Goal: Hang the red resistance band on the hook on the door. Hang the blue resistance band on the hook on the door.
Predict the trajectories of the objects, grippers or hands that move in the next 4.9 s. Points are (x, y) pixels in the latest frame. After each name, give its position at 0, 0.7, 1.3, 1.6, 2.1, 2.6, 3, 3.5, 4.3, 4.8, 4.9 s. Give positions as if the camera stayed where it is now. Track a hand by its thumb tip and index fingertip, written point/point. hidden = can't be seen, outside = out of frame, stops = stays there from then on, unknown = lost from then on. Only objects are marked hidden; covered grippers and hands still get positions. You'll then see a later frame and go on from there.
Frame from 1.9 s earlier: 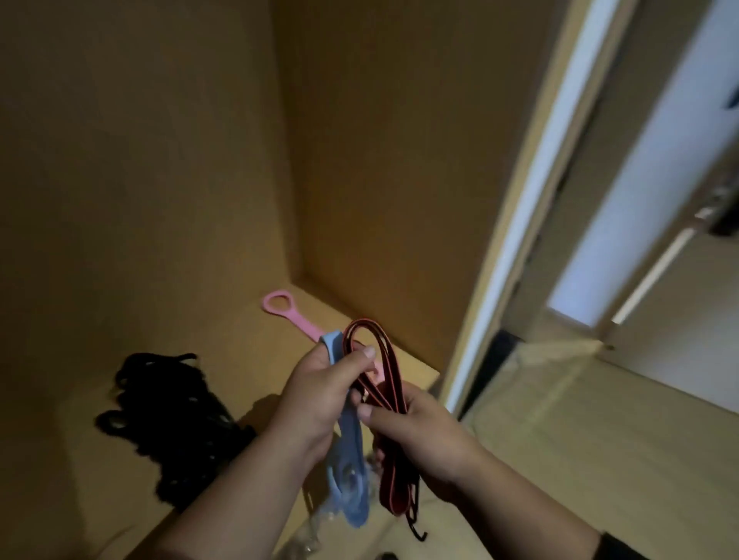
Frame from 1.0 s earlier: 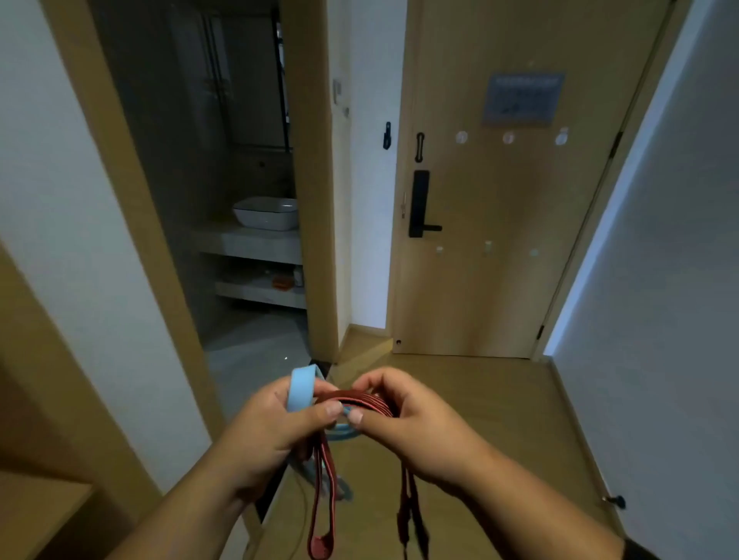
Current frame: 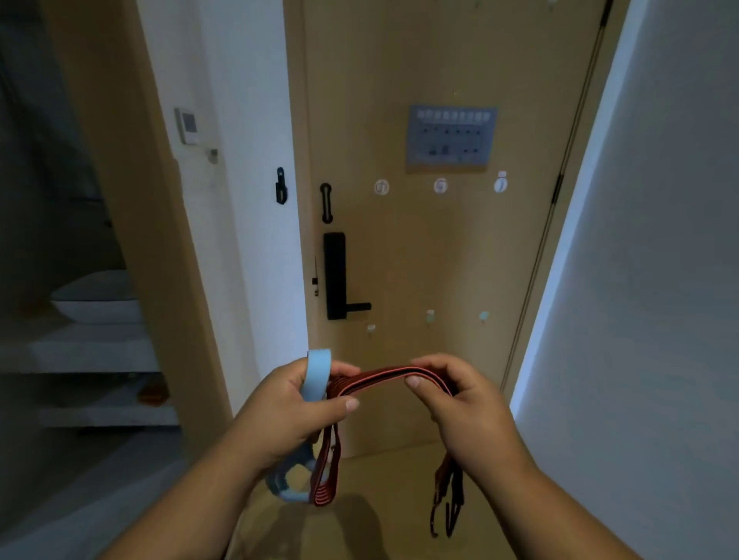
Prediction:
red striped resistance band with hooks: (379, 375) (401, 215) (381, 175) (378, 175) (381, 190) (374, 202) (365, 195) stops
blue resistance band: (300, 453) (366, 222) (360, 179) (358, 177) (365, 200) (357, 218) (345, 208) (337, 220) (296, 233) (296, 215) (302, 210)
blue resistance band: (316, 376) (366, 220) (360, 179) (358, 177) (365, 200) (355, 205) (346, 200) (335, 200) (289, 235) (290, 204) (296, 200)
left hand: (356, 394)/(359, 372) (382, 221)/(384, 218) (369, 177)/(371, 178) (368, 174)/(367, 177) (378, 200)/(378, 196) (359, 195)/(366, 205) (352, 191)/(354, 204) (338, 192)/(336, 209) (285, 219)/(296, 228) (292, 186)/(287, 190) (300, 182)/(295, 186)
right hand: (411, 376)/(407, 367) (411, 224)/(412, 218) (392, 179)/(391, 179) (389, 178)/(388, 180) (383, 204)/(385, 202) (391, 189)/(393, 196) (360, 201)/(359, 204) (335, 230)/(330, 235) (311, 205)/(312, 204) (307, 245)/(306, 245) (311, 231)/(308, 235)

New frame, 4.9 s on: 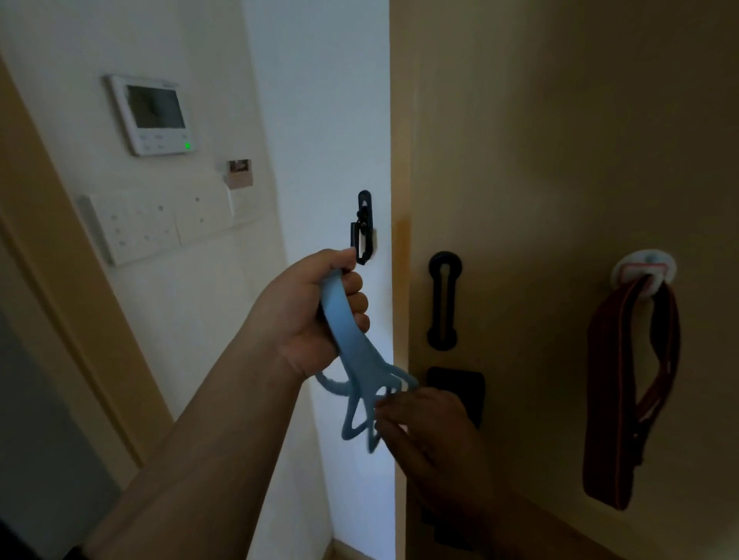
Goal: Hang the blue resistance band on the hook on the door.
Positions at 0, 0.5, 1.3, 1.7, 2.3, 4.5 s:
blue resistance band: (356, 346) (382, 342) (491, 463) (608, 438) outside outside
blue resistance band: (339, 318) (362, 297) (338, 375) (508, 391) outside outside
left hand: (359, 260)/(343, 272) (372, 232)/(371, 247) (356, 354)/(373, 350) (588, 403)/(594, 373) outside outside
right hand: (372, 417)/(366, 417) (375, 402)/(380, 397) (459, 362)/(458, 366) (650, 332)/(617, 330) outside outside

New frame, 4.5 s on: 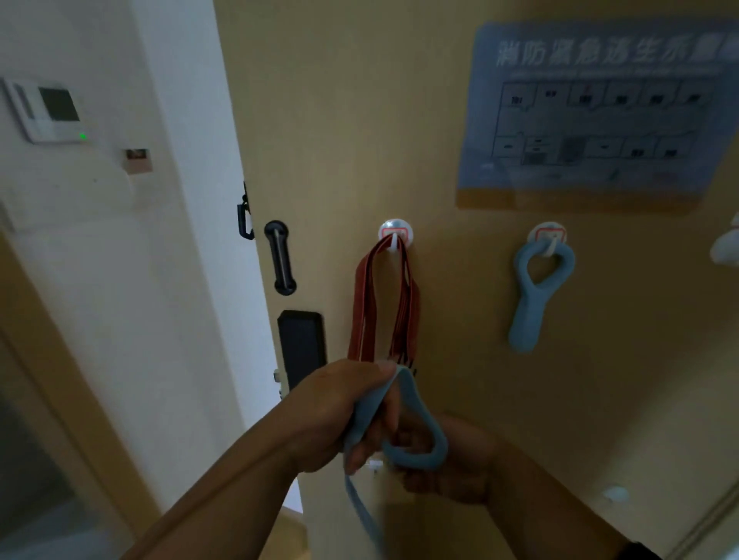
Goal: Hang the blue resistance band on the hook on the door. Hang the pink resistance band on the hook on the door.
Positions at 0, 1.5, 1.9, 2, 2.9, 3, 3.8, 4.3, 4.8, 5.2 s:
blue resistance band: (375, 410) outside outside outside outside outside (731, 307) outside hidden hidden
left hand: (397, 362)/(389, 431) (424, 505)/(446, 520) (480, 531)/outside (494, 522)/outside (724, 292)/(732, 286) outside (720, 274)/(712, 278) (623, 325)/(612, 330) outside unknown
right hand: (390, 429)/(383, 425) outside/(369, 519) outside/(427, 554) outside/(468, 528) outside outside outside outside outside unknown

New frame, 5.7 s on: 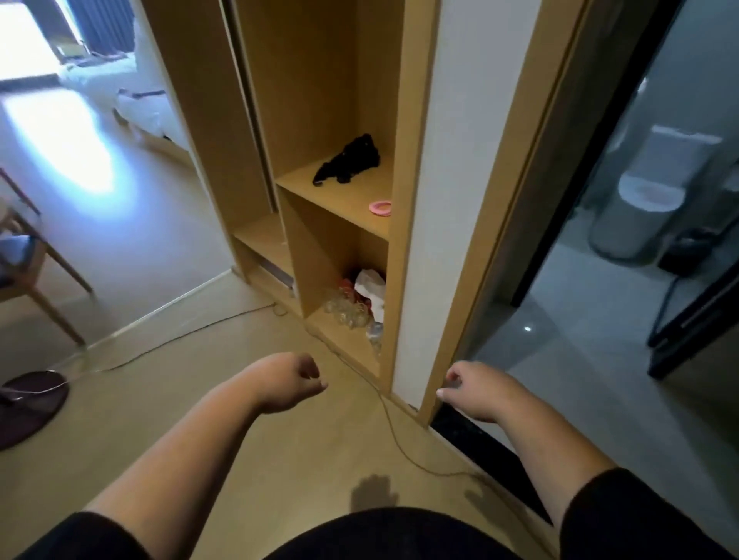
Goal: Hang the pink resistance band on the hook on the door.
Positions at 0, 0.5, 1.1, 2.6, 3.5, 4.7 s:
pink resistance band: (381, 208) (381, 208) (381, 208) (371, 187) (361, 211) (238, 324)
pink resistance band: (381, 208) (381, 208) (381, 208) (371, 187) (361, 211) (238, 324)
left hand: (328, 380)/(315, 376) (285, 276)/(278, 279) (273, 192)/(277, 194) (353, 193)/(361, 191) (335, 191)/(343, 189) (217, 292)/(231, 297)
right hand: (436, 388)/(445, 375) (345, 269)/(353, 261) (329, 203)/(341, 200) (370, 154)/(376, 146) (378, 195)/(384, 197) (215, 293)/(216, 285)

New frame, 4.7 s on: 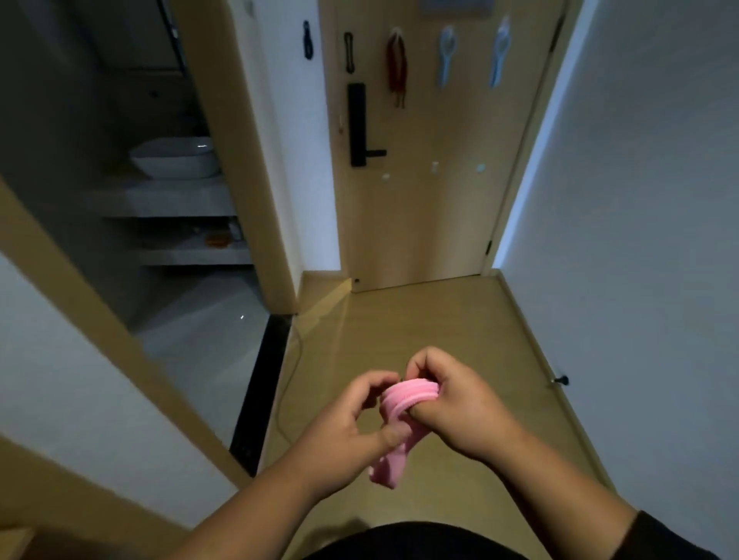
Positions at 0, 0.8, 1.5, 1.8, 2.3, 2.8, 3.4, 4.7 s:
pink resistance band: (401, 425) (440, 225) (454, 174) (481, 143) (457, 155) (445, 163) (438, 178) (434, 187)
pink resistance band: (401, 425) (434, 223) (429, 177) (424, 175) (440, 152) (430, 161) (435, 180) (426, 182)
left hand: (407, 428)/(402, 378) (439, 213)/(449, 204) (430, 161)/(432, 168) (437, 163)/(433, 164) (447, 142)/(448, 140) (442, 156)/(441, 157) (434, 171)/(433, 176) (433, 179)/(428, 182)
right hand: (413, 408)/(411, 388) (450, 206)/(442, 214) (469, 156)/(460, 159) (486, 131)/(483, 135) (456, 144)/(456, 146) (449, 154)/(448, 157) (442, 169)/(439, 172) (446, 180)/(448, 179)

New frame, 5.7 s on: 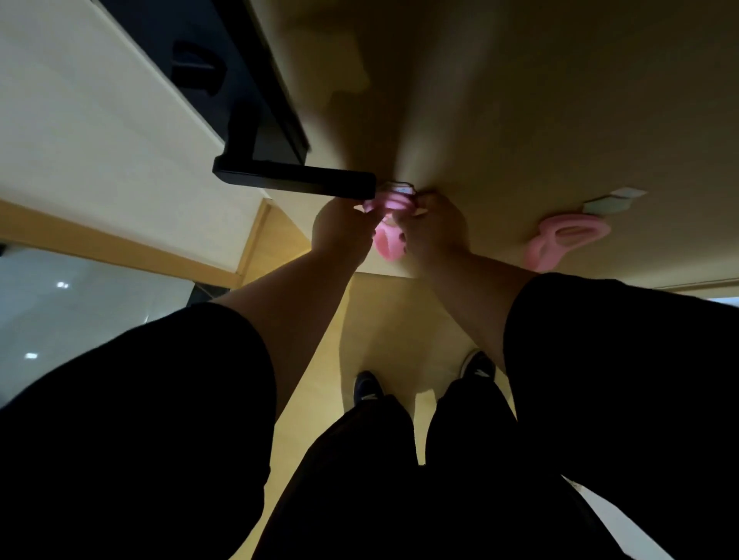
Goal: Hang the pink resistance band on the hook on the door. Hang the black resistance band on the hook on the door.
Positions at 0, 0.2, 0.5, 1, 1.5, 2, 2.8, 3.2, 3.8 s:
left hand: (386, 204)/(374, 204) (383, 216)/(361, 211) (378, 215)/(380, 206) (377, 233)/(362, 211) (365, 308)/(349, 293) outside/(246, 543) outside unknown
right hand: (393, 210)/(396, 206) (394, 211)/(405, 210) (396, 213)/(397, 212) (402, 226)/(399, 224) (424, 341)/(437, 340) (388, 526)/(405, 462) outside outside unknown

